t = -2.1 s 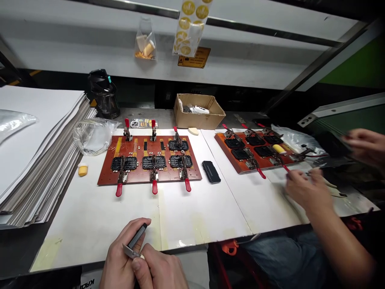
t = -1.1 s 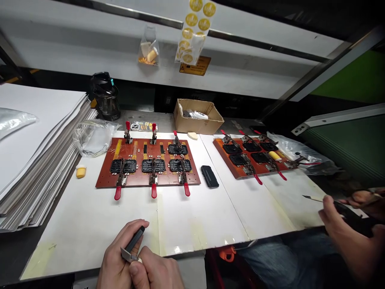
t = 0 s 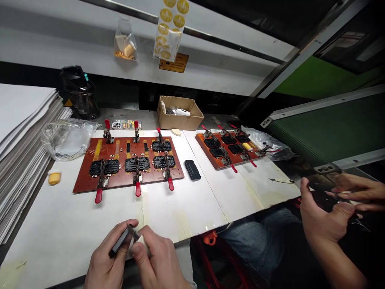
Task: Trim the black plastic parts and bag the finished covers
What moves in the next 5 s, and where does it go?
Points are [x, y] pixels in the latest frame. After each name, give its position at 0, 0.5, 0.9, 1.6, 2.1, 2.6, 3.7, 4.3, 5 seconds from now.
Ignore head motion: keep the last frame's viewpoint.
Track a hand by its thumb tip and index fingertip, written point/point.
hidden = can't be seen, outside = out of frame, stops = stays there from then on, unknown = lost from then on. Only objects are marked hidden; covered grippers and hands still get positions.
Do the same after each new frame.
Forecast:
black plastic cover: [121, 241] [120, 237] [117, 238] [117, 241] [115, 244] [117, 248] [136, 224] [135, 226] [138, 221]
slim utility knife: [140, 240] [127, 248] [133, 237] [131, 241] [129, 247] [145, 236] [160, 234] [172, 218] [182, 203]
left hand: [130, 234]/[132, 222] [133, 238]/[135, 220] [128, 232]/[131, 219] [124, 240]/[130, 224] [123, 240]/[128, 225] [122, 242]/[131, 229] [114, 239]/[120, 215] [137, 236]/[133, 207] [71, 196]/[65, 189]
right hand: [134, 243]/[136, 249] [123, 253]/[128, 257] [127, 240]/[133, 256] [252, 88]/[237, 119] [123, 245]/[132, 261] [127, 243]/[133, 242] [146, 233]/[148, 229] [167, 218]/[163, 214] [171, 211]/[171, 198]

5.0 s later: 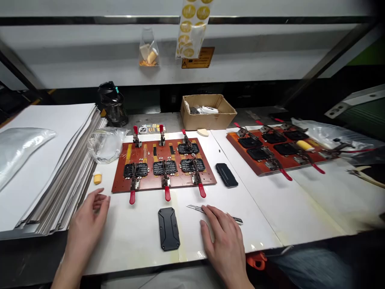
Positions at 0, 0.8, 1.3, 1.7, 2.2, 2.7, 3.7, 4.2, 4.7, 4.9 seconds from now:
yellow dauber with white tip: [97, 178] [144, 228] [186, 273] [174, 234] [175, 249] [171, 243] [172, 220] [180, 230] stops
right hand: [204, 223]/[203, 208] [205, 246]/[202, 230] [189, 283]/[178, 268] [181, 238]/[172, 225] [179, 246]/[169, 237] [179, 243]/[169, 236] [177, 221]/[171, 214] [180, 237]/[177, 232] [179, 233]/[175, 230] [179, 231]/[175, 229]

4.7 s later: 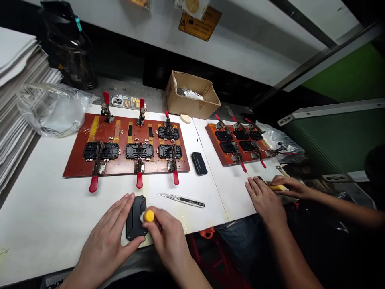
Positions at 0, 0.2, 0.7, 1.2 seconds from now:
yellow dauber with white tip: [148, 216] [148, 213] [151, 194] [154, 227]
right hand: [148, 219]/[144, 216] [148, 217]/[144, 214] [152, 201]/[149, 194] [154, 226]/[149, 222]

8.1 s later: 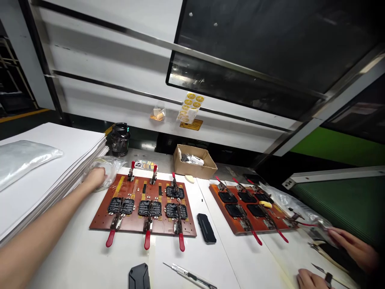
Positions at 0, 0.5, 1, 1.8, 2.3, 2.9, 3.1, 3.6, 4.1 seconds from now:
black plastic cover: [139, 280] [139, 280] [139, 280] [139, 280] [139, 280] [139, 280] outside [148, 286] outside
small clear plastic bag: hidden hidden [125, 216] [143, 267] [125, 274] outside [68, 286] [96, 279] [99, 271]

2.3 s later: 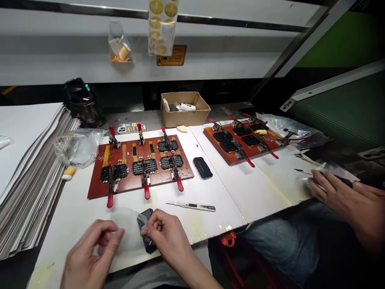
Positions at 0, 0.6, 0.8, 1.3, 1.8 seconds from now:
black plastic cover: [148, 230] [148, 230] [146, 232] [151, 228] [128, 246]
small clear plastic bag: [129, 225] [125, 243] [86, 243] [110, 231] [103, 229]
left hand: [126, 230]/[121, 225] [121, 246]/[116, 260] [83, 249]/[78, 262] [103, 237]/[104, 245] [112, 244]/[117, 235]
right hand: [140, 227]/[147, 232] [138, 233]/[139, 227] [143, 250]/[136, 215] [163, 225]/[160, 222] [134, 250]/[133, 254]

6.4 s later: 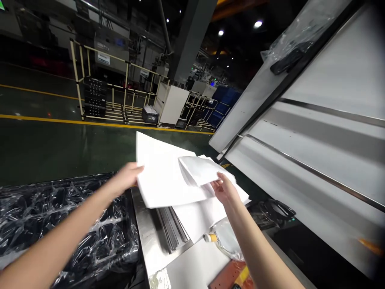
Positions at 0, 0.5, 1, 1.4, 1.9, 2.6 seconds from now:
large white sheet: [170, 173] [109, 203] [44, 236] [44, 238] [38, 237] [60, 230]
flat pack of clear bags: [203, 169] [199, 177] stops
right hand: [217, 171]/[214, 172] [180, 177]/[184, 190] [101, 234]/[111, 212] [103, 233]/[111, 211] [98, 233]/[113, 212] [99, 235]/[110, 213]

